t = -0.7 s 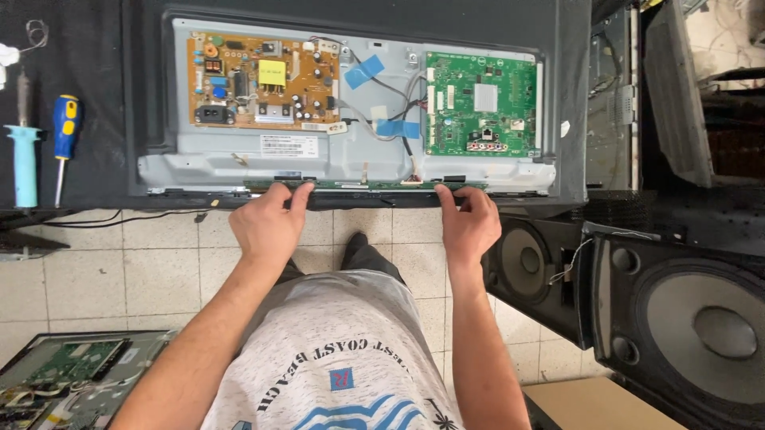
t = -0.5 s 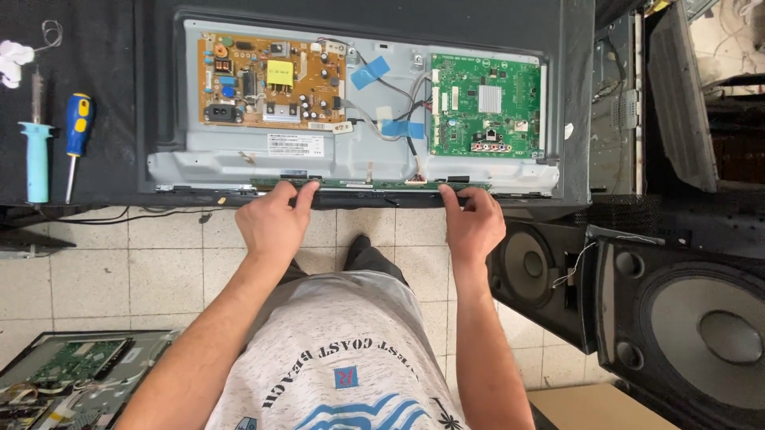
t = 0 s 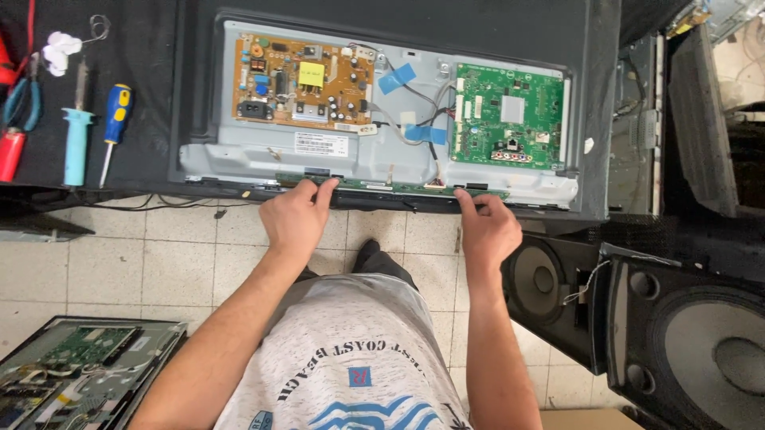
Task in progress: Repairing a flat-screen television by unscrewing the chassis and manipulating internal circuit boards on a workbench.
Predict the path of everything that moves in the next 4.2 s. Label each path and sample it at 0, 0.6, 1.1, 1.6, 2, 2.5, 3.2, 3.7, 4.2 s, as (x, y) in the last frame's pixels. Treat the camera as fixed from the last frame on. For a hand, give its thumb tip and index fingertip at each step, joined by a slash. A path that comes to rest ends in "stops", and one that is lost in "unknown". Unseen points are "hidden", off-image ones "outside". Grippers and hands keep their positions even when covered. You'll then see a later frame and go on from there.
left hand: (337, 183)/(316, 200) (334, 186)/(316, 200) (330, 189)/(315, 204) (323, 261)/(321, 271) (312, 256)/(310, 266) (239, 184)/(241, 176) (113, 138)/(119, 140) outside outside
right hand: (456, 195)/(474, 204) (459, 195)/(475, 205) (459, 198)/(473, 206) (395, 241)/(396, 243) (416, 238)/(410, 228) (370, 185)/(369, 171) (287, 146)/(281, 130) (260, 137)/(253, 129) (197, 129)/(189, 119)

